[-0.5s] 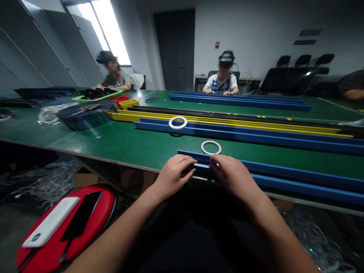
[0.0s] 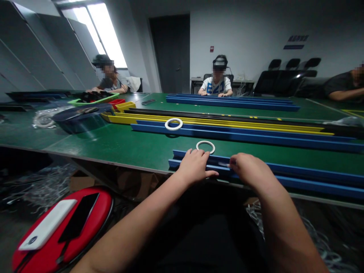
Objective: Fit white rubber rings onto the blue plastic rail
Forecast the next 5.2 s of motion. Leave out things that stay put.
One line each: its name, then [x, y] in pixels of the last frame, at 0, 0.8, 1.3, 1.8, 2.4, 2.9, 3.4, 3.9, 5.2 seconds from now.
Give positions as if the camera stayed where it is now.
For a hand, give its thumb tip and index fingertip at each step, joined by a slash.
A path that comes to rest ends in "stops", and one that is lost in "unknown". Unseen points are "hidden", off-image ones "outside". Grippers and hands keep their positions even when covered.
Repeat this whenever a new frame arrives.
long blue plastic rail: [273, 177] [252, 177] [248, 175] [249, 175] [248, 174] [249, 173] [253, 175] stops
white tape backing strip: [226, 165] [212, 159] [206, 161] [206, 161] [208, 157] [212, 158] [211, 157] [213, 156] [221, 148]
left hand: [217, 175]/[210, 154] [182, 170]/[178, 153] stops
right hand: [231, 165]/[232, 167] [214, 153]/[215, 154] [207, 161]/[208, 160] [215, 163]/[206, 159] [215, 156]/[209, 155] [215, 160]/[215, 158] [213, 158]/[207, 159] [217, 157]/[212, 158] [220, 147]/[221, 152]

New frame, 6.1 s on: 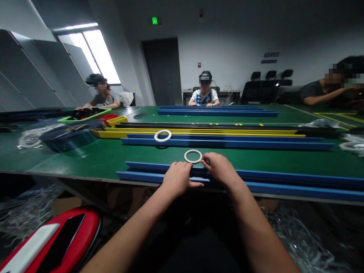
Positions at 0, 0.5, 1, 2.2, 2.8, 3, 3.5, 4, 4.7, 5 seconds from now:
long blue plastic rail: [239, 180] [232, 181] [225, 181] [210, 179] stops
white tape backing strip: [205, 162] [193, 172] [199, 168] [206, 175] [200, 167] [201, 164] [201, 166] [199, 164] [201, 165] [202, 161]
left hand: [202, 185]/[193, 169] [167, 181]/[164, 165] stops
right hand: [201, 161]/[203, 163] [195, 174]/[194, 169] [197, 172]/[200, 169] [217, 174]/[216, 176] [198, 161]/[199, 164] [198, 162]/[201, 166] [200, 160]/[204, 167] [201, 164]/[194, 162] [200, 165]/[205, 171] [201, 161]/[203, 169]

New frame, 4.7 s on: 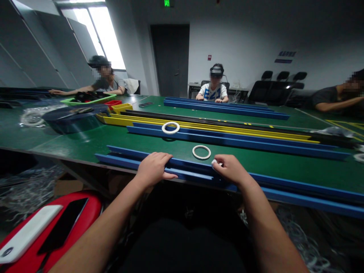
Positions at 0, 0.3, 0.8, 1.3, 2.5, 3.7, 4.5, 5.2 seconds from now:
white tape backing strip: [214, 162] [216, 158] [217, 154] [215, 157] [212, 160] [210, 162] [224, 148] [216, 155]
left hand: [177, 176]/[173, 157] [177, 176]/[173, 158] [177, 176]/[173, 158] [177, 176]/[173, 158] [177, 177]/[173, 158] [177, 176]/[173, 158] [177, 177]/[173, 158] [186, 177]/[185, 158]
right hand: [213, 162]/[218, 169] [215, 159]/[216, 166] [216, 155]/[216, 159] [215, 158]/[213, 159] [213, 162]/[210, 161] [211, 164]/[210, 165] [222, 149]/[219, 149] [217, 156]/[219, 162]

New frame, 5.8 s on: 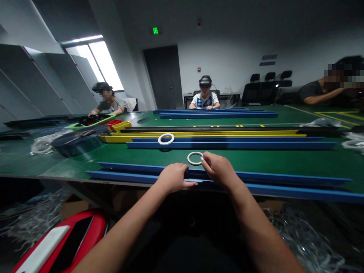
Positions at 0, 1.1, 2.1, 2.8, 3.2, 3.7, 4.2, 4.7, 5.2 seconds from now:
long blue plastic rail: [208, 180] [184, 176] [184, 176] [184, 176] [185, 176] [184, 175] [173, 175] [153, 174] [154, 173]
white tape backing strip: [202, 159] [201, 171] [213, 175] [218, 174] [214, 158] [213, 156] [212, 157] [217, 174] [216, 162]
left hand: [197, 184]/[188, 171] [162, 178]/[160, 165] [162, 178]/[159, 165] [162, 179]/[160, 165] [162, 179]/[160, 165] [191, 184]/[189, 165] [200, 183]/[191, 169] [178, 180]/[172, 166] [179, 180]/[173, 166]
right hand: [203, 161]/[205, 163] [209, 169]/[205, 168] [219, 175]/[221, 177] [221, 174]/[225, 176] [211, 156]/[211, 163] [211, 156]/[215, 160] [211, 158]/[212, 159] [218, 175]/[222, 178] [217, 162]/[220, 166]

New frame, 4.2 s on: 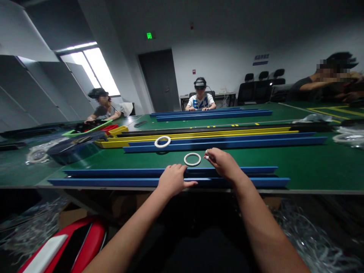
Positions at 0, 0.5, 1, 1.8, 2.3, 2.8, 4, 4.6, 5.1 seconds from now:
long blue plastic rail: [169, 177] [150, 177] [151, 177] [150, 177] [140, 177] [132, 179] [125, 178] stops
white tape backing strip: [207, 157] [213, 174] [210, 162] [212, 160] [239, 159] [290, 188] hidden hidden hidden
left hand: [196, 183]/[187, 170] [175, 182]/[169, 168] [175, 182]/[170, 168] [175, 181]/[169, 168] [175, 181]/[169, 167] [175, 181]/[169, 167] [190, 182]/[185, 168] [223, 182]/[210, 170] [206, 187]/[196, 174]
right hand: [206, 158]/[207, 159] [213, 175]/[217, 177] [211, 162]/[215, 166] [212, 153]/[217, 158] [237, 159]/[237, 156] [281, 175]/[290, 186] [224, 174]/[223, 177] [222, 175]/[223, 175] [214, 180]/[211, 181]

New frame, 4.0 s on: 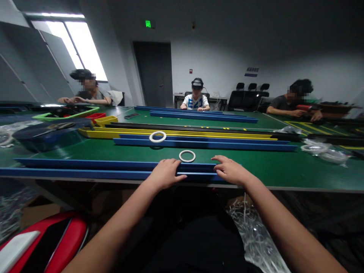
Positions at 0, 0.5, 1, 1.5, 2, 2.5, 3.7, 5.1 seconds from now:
left hand: [186, 176]/[181, 163] [216, 178]/[204, 167] [200, 181]/[191, 169] stops
right hand: [217, 171]/[216, 174] [216, 171]/[215, 172] [209, 175]/[205, 177] [207, 174]/[203, 174] [206, 174]/[202, 174] [211, 174]/[208, 176] [234, 172]/[234, 174] [232, 173]/[237, 174]

